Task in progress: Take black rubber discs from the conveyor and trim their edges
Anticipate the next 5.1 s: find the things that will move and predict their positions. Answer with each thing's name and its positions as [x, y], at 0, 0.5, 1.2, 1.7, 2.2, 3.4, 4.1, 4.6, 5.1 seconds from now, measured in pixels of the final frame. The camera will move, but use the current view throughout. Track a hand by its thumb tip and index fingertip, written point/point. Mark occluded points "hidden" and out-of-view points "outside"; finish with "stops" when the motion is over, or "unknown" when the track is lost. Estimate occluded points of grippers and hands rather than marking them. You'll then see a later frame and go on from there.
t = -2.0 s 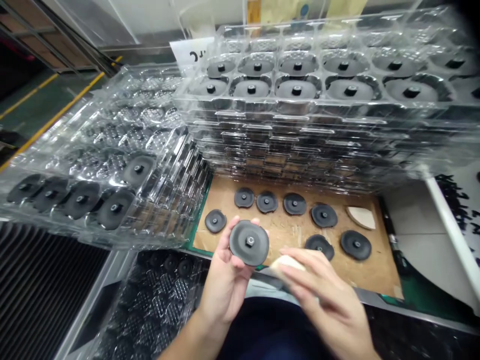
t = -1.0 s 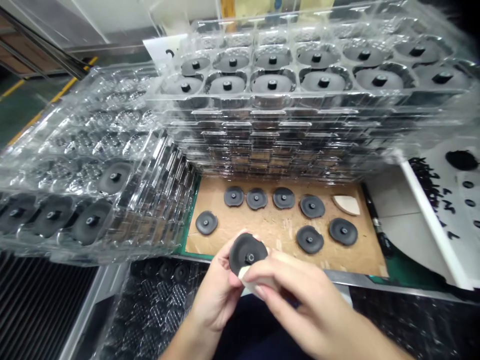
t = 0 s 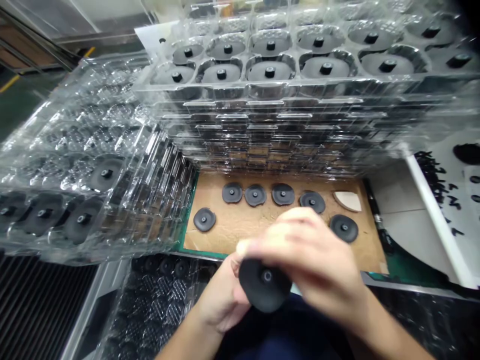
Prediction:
black rubber disc: [265, 281] [244, 244] [255, 269] [262, 277] [254, 266] [257, 272] [246, 240] [251, 256] [252, 276]
white wedge sponge: [246, 247] [272, 253] [252, 253] [267, 233] [281, 216] hidden [237, 260] [274, 266] [266, 247]
left hand: [254, 285]/[271, 247] [229, 249]/[244, 222] [256, 262]/[256, 235] [266, 259]/[268, 238] [253, 281]/[257, 235] [263, 254]/[266, 233] [244, 251]/[244, 223] [253, 276]/[248, 230] [261, 258]/[264, 240]
right hand: [276, 261]/[247, 262] [264, 254]/[259, 243] [256, 263]/[237, 254] [275, 267]/[248, 271] [286, 218]/[270, 208] [264, 254]/[238, 258] [254, 269]/[230, 255] [286, 268]/[267, 258] [257, 256]/[231, 264]

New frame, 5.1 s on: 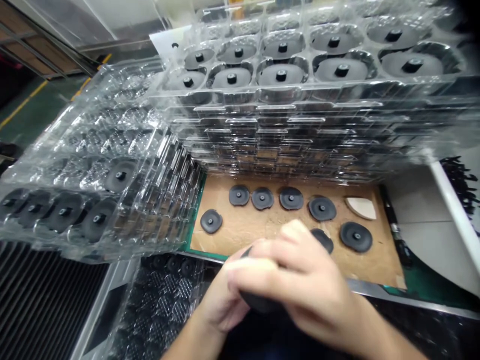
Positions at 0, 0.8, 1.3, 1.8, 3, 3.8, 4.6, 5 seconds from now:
black rubber disc: [259, 285] [238, 258] [265, 268] [267, 282] outside [436, 6] stops
white wedge sponge: [274, 253] [266, 234] [264, 230] stops
black rubber disc: hidden hidden hidden hidden hidden hidden [355, 350] [274, 314]
left hand: [269, 267]/[271, 248] [215, 269]/[230, 227] [277, 293]/[227, 237] [253, 279]/[253, 285] outside outside outside/[297, 270] [252, 320]/[240, 271]
right hand: [265, 267]/[237, 272] [277, 248]/[265, 248] [291, 281]/[286, 267] [475, 162]/[468, 120] outside outside [304, 292]/[304, 257] [266, 274]/[264, 236]

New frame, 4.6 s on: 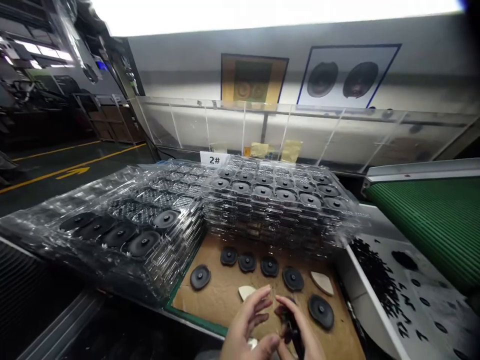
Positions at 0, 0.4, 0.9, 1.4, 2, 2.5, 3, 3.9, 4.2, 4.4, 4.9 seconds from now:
white wedge sponge: [246, 292] [246, 292] [246, 292] [247, 290] [238, 268] [244, 264] [251, 269] [259, 286] [263, 276] [253, 270] [275, 303]
black rubber disc: [291, 326] [251, 299] [239, 307] [218, 261] [228, 258] [230, 258] [233, 268] [246, 271] [248, 270] [246, 272] [238, 259]
left hand: [274, 337]/[267, 290] [235, 330]/[232, 292] [236, 330]/[243, 297] [209, 266]/[215, 259] [227, 264]/[221, 252] [227, 264]/[223, 251] [227, 273]/[227, 258] [246, 284]/[235, 260] [248, 283]/[238, 260] [248, 282]/[238, 260] [235, 267]/[231, 249]
right hand: [274, 326]/[274, 296] [248, 308]/[249, 273] [229, 321]/[236, 285] [246, 296]/[246, 288] [242, 273]/[234, 263] [246, 276]/[237, 266] [254, 277]/[243, 269] [262, 297]/[252, 283] [266, 288]/[257, 274] [263, 282]/[252, 266] [278, 298]/[267, 300]

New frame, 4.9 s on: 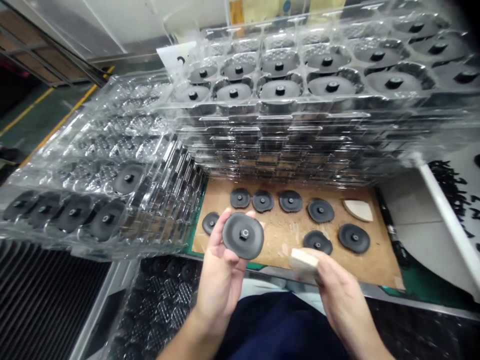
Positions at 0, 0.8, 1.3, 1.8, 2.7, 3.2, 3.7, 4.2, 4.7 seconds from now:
white wedge sponge: [304, 264] [265, 284] [286, 244] [270, 222] [279, 227] [260, 229] [270, 228] [277, 227] [244, 273]
black rubber disc: [243, 236] [256, 257] [272, 258] [265, 263] [259, 256] [261, 259] [251, 247] [244, 237] [248, 245]
left hand: [239, 250]/[230, 212] [264, 276]/[258, 232] [265, 276]/[271, 230] [255, 272]/[276, 244] [245, 265]/[269, 236] [259, 269]/[273, 240] unknown
right hand: [309, 261]/[291, 258] [262, 273]/[244, 270] [297, 256]/[280, 248] [284, 233]/[263, 224] [280, 240]/[266, 230] [267, 243]/[244, 246] [262, 233]/[241, 239] [274, 235]/[265, 224] [263, 271]/[242, 262]

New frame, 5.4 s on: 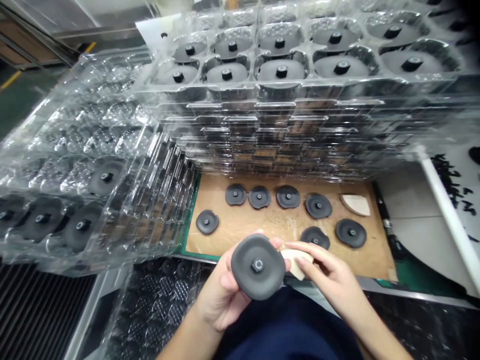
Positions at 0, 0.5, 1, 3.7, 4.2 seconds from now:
white wedge sponge: [295, 262] hidden hidden [221, 262] [300, 250]
black rubber disc: [258, 266] [270, 279] [267, 280] [256, 288] [256, 267]
left hand: [239, 281]/[261, 235] [252, 288]/[279, 251] [254, 300]/[271, 245] [246, 290]/[263, 244] [252, 292]/[256, 236]
right hand: [303, 254]/[292, 246] [283, 265]/[257, 268] [295, 298]/[262, 279] [260, 262]/[234, 257] [293, 253]/[282, 237]

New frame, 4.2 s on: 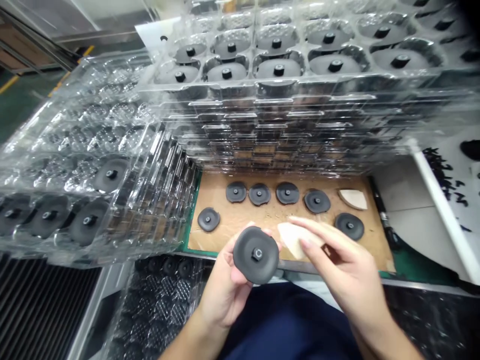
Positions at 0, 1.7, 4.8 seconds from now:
black rubber disc: [256, 255] [249, 279] [342, 274]
left hand: [253, 276]/[255, 228] [240, 274]/[262, 241] [335, 297]/[314, 224]
right hand: [290, 243]/[280, 228] [259, 272]/[235, 265] unknown

